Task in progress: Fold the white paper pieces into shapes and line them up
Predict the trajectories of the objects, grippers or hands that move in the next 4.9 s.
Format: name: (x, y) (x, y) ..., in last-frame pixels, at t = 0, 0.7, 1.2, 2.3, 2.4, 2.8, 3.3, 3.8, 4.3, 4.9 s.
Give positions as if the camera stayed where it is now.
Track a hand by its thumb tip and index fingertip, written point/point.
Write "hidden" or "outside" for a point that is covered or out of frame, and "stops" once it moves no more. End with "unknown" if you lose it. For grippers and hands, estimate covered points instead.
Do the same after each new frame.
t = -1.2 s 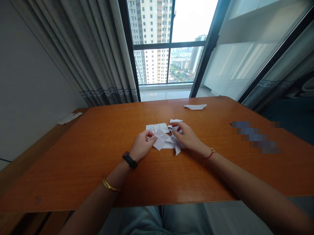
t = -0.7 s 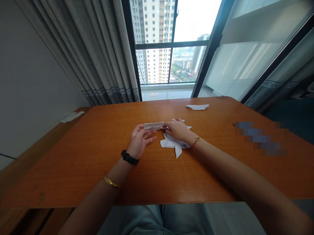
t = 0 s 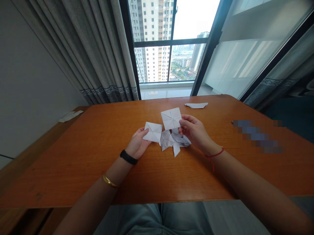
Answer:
white folded paper square: (153, 132) (151, 131) (149, 134) (157, 137) (158, 131) (158, 140) (158, 139) (161, 137) (158, 140) (194, 113)
white folded paper square: (171, 119) (151, 129) (149, 132) hidden hidden hidden hidden hidden hidden hidden
white folded paper square: (167, 140) (167, 140) (169, 146) (160, 132) (160, 131) (158, 139) (158, 138) (161, 136) (158, 139) (194, 112)
left hand: (150, 129)/(149, 125) (151, 129)/(151, 123) (146, 131)/(147, 124) (158, 132)/(159, 127) (157, 135)/(155, 125) (157, 146)/(155, 133) (160, 142)/(158, 127) (160, 141)/(156, 132) (157, 144)/(155, 143) (158, 134)/(155, 133)
right hand: (179, 122)/(180, 119) (169, 129)/(170, 128) (171, 141)/(173, 139) (163, 135)/(165, 135) (163, 133)/(166, 137) (165, 144)/(165, 145) (164, 141)/(164, 142) (166, 136)/(167, 136) (164, 141)/(164, 143) (195, 114)/(198, 117)

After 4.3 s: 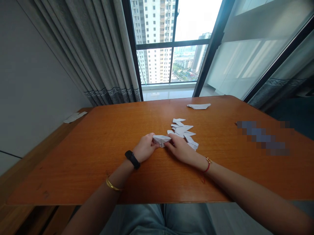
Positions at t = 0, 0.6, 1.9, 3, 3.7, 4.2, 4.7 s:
white folded paper square: (161, 140) (196, 113) (204, 115) stops
white folded paper square: (161, 140) (196, 113) (204, 114) stops
white paper airplane: (183, 129) (183, 129) (178, 129) (175, 129) (152, 129) (149, 127) (158, 129)
white paper airplane: hidden hidden hidden hidden (176, 121) (167, 126) (173, 125)
left hand: (159, 145)/(157, 143) (161, 135)/(158, 134) (165, 141)/(163, 144) (167, 141)/(165, 144) (156, 131)/(159, 130) (146, 126)/(154, 129) (157, 129)/(160, 127)
right hand: (167, 142)/(167, 144) (197, 115)/(201, 118) (183, 134)/(185, 133) (178, 134)/(182, 132) (174, 126)/(174, 132) (166, 133)/(168, 136) (170, 131)/(171, 134)

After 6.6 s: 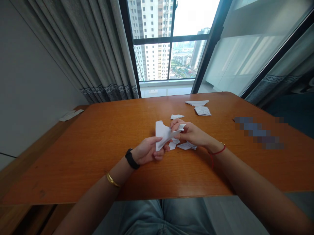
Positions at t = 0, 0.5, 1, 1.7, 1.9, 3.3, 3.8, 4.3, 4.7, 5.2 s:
white paper airplane: (161, 135) (154, 125) (165, 132) (165, 141) (168, 136) (204, 115) (208, 122) (212, 121) stops
white paper airplane: (161, 134) (155, 124) hidden hidden hidden hidden hidden hidden hidden hidden
white paper airplane: (178, 130) (171, 123) (166, 131) (165, 139) (168, 135) (204, 114) (208, 120) (212, 120) stops
white paper butterfly: (176, 117) (176, 117) (176, 117) (176, 117) (176, 117) (176, 117) (176, 117) (175, 120) (172, 126) (159, 129)
left hand: (164, 138)/(172, 143) (161, 130)/(160, 137) (170, 139)/(170, 146) (174, 151)/(169, 162) (171, 142)/(169, 148) (163, 134)/(154, 120) (164, 137)/(160, 126) (164, 138)/(165, 137) (162, 135)/(163, 137) (160, 132)/(159, 135)
right hand: (173, 137)/(173, 135) (173, 125)/(175, 122) (168, 132)/(170, 120) (163, 144)/(163, 135) (166, 136)/(167, 135) (200, 115)/(204, 118) (209, 119)/(217, 119) (176, 125)/(177, 127) (173, 129)/(175, 129) (167, 140)/(170, 134)

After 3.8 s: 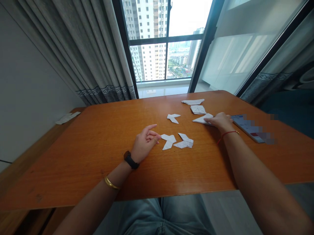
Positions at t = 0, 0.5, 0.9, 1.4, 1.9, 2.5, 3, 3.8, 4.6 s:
white paper butterfly: (173, 117) (171, 119) (168, 125) (154, 129) (150, 127) (155, 130) (151, 128) (160, 135) (150, 131)
white paper butterfly: (169, 140) (169, 140) (169, 140) (168, 142) (166, 121) (155, 129) (151, 127) (159, 134) (150, 130)
white paper butterfly: (184, 142) (184, 142) (184, 142) (184, 142) (184, 142) (184, 142) (182, 144) (166, 138) (161, 139)
left hand: (160, 137)/(157, 126) (161, 137)/(162, 137) (159, 135)/(160, 136) (157, 132)/(156, 135) (151, 130)/(151, 130) (157, 132)/(158, 132) (154, 130)/(154, 131) (165, 140)/(165, 143) (152, 132)/(152, 131)
right hand: (205, 118)/(213, 117) (173, 124)/(174, 126) (170, 128)/(172, 129) (164, 139)/(167, 134) (167, 125)/(167, 125) (162, 130)/(167, 132) (183, 145)/(182, 141) (165, 134)/(161, 133) (168, 140)/(164, 138)

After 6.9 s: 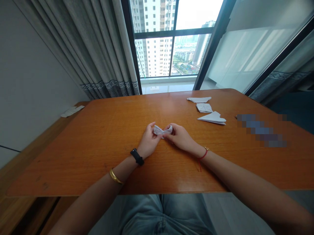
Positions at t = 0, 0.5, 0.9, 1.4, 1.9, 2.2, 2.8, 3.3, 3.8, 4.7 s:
white paper butterfly: (162, 131) (191, 132) (219, 134) stops
white paper butterfly: (163, 131) (191, 132) (219, 133) stops
left hand: (164, 135)/(159, 125) (161, 131)/(159, 127) (153, 131)/(152, 130) (156, 133)/(150, 138) (158, 141)/(148, 145) (157, 141)/(150, 144) (157, 142)/(151, 145) stops
right hand: (164, 136)/(165, 133) (193, 135)/(198, 134) (222, 133)/(225, 126) (170, 135)/(173, 135) (171, 136)/(178, 140) (171, 138)/(178, 142) (170, 138)/(177, 143) (169, 140)/(175, 143) stops

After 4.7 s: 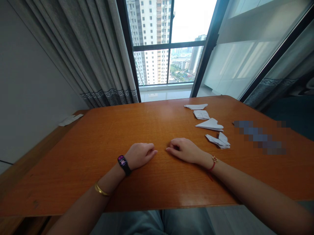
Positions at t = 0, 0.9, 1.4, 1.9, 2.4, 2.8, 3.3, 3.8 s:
left hand: (157, 152)/(151, 154) (157, 151)/(154, 152) (157, 151)/(154, 152) (156, 152)/(155, 150) stops

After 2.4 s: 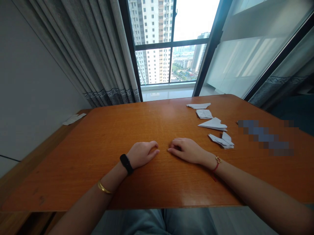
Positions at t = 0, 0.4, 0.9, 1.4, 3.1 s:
white folded paper square: (204, 114) (204, 114) (204, 114) (204, 114) (179, 118)
white folded paper square: (204, 114) (204, 114) (204, 114) (204, 114) (179, 117)
right hand: (170, 150)/(173, 151) (170, 150)/(172, 152) (170, 150)/(172, 152) (170, 150)/(173, 152) (179, 121)/(178, 118)

